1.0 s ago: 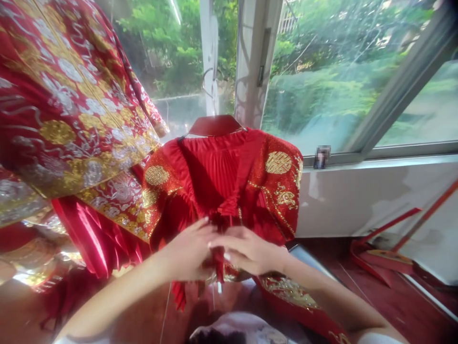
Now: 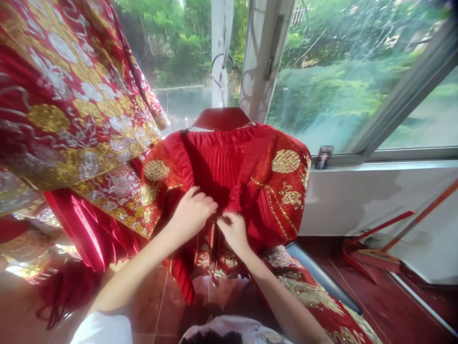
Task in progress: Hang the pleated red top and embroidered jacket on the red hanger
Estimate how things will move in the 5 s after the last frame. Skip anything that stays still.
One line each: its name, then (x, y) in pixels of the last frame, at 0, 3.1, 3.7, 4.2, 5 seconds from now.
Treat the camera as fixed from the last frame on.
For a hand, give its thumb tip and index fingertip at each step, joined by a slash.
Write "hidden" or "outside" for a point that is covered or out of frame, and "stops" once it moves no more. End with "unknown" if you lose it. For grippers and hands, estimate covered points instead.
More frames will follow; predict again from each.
pleated red top with gold embroidery: (222, 201) (190, 279) (217, 258) (222, 229) (228, 216)
red hanger with black arms: (223, 119) (215, 123) (213, 122) (222, 119) (218, 121)
left hand: (208, 208)/(210, 212) (126, 231)/(127, 229) (146, 199)/(145, 199) (151, 160)/(147, 164) (208, 158)/(201, 160)
right hand: (218, 219)/(219, 225) (229, 203)/(227, 210) (297, 168)/(285, 182) (309, 148)/(320, 164) (301, 155)/(305, 164)

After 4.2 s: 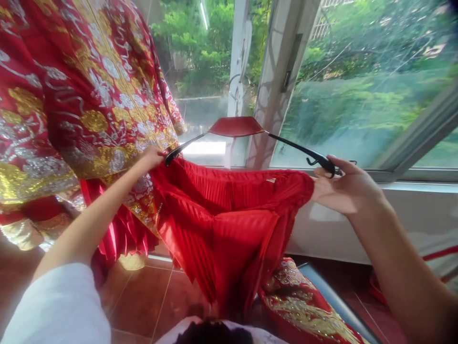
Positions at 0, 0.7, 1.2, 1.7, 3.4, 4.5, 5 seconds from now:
pleated red top with gold embroidery: (229, 229) (236, 217) (242, 214) (252, 205) (238, 196) stops
left hand: (169, 160)/(165, 163) (221, 161)/(214, 162) (283, 125)/(273, 136) (276, 125)/(275, 121) unknown
right hand: (322, 157)/(333, 173) (314, 164)/(318, 173) (330, 156)/(318, 164) (340, 125)/(341, 108) (288, 126)/(285, 136) (239, 121)/(245, 130) (288, 130)/(285, 144)

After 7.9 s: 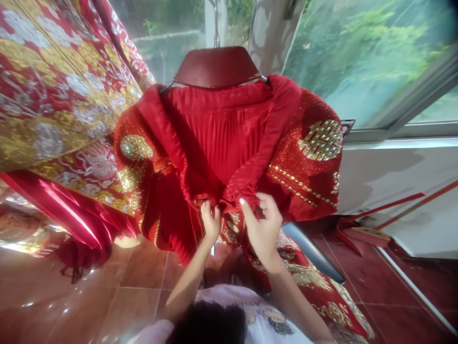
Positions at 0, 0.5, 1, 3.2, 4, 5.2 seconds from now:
left hand: (216, 207)/(213, 204) (216, 233)/(217, 234) unknown
right hand: (244, 203)/(251, 197) (215, 231)/(215, 233) (215, 234)/(216, 237) (205, 193)/(209, 209) (220, 204)/(222, 214) (212, 223)/(212, 226)

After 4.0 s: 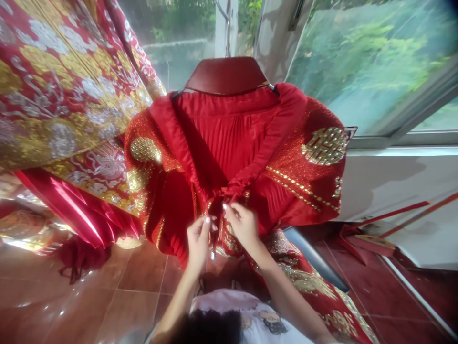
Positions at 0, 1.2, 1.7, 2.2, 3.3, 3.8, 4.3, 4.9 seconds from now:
pleated red top with gold embroidery: (233, 172) (236, 173) (237, 170) (237, 171) (232, 181) (229, 186) (228, 191) (228, 199)
left hand: (210, 217)/(216, 222) (215, 211)/(206, 212) (206, 216)/(199, 217) unknown
right hand: (225, 205)/(226, 216) (217, 224)/(217, 228) (214, 223)/(213, 225) (218, 224)/(217, 227) (271, 160)/(260, 158) (247, 157)/(238, 163) (287, 131)/(288, 133) (247, 130)/(265, 119)

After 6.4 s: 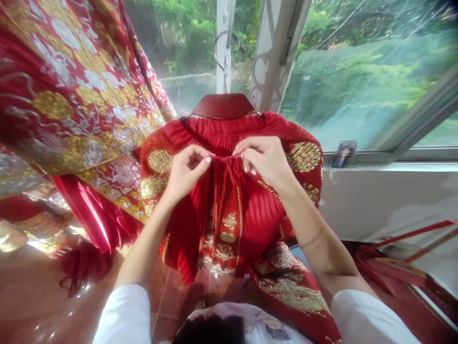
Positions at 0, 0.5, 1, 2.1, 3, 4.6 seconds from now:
pleated red top with gold embroidery: (228, 191) (228, 194) (230, 191) (232, 189) (199, 201) (199, 201)
red jacket with gold embroidery: (293, 291) (293, 291) (293, 291) (293, 291) (304, 289) (161, 291)
left hand: (209, 159)/(207, 160) (214, 152)/(207, 149) (211, 152)/(204, 150) (178, 141)/(170, 137) (234, 243)/(238, 245) (123, 276)/(124, 267)
right hand: (241, 154)/(237, 158) (243, 154)/(241, 148) (248, 146)/(246, 140) (293, 121)/(286, 122) (262, 276)/(256, 254) unknown

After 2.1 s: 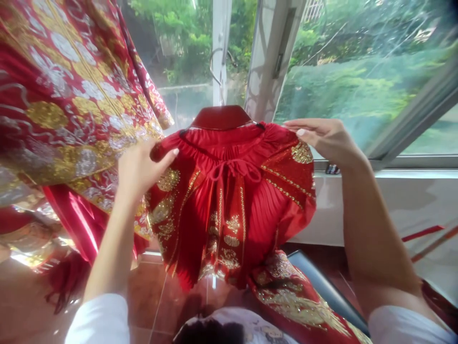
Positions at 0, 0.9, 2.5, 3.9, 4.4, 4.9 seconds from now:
pleated red top with gold embroidery: (229, 201) (195, 214) stops
red jacket with gold embroidery: (301, 304) (305, 303) (155, 307) (117, 213) (132, 234) (130, 207)
left hand: (175, 150)/(167, 145) (232, 253)/(236, 254) (115, 291)/(117, 282) (104, 208)/(105, 197) (157, 195)/(147, 182) (164, 176)/(161, 163)
right hand: (289, 131)/(282, 131) (261, 287)/(254, 263) unknown

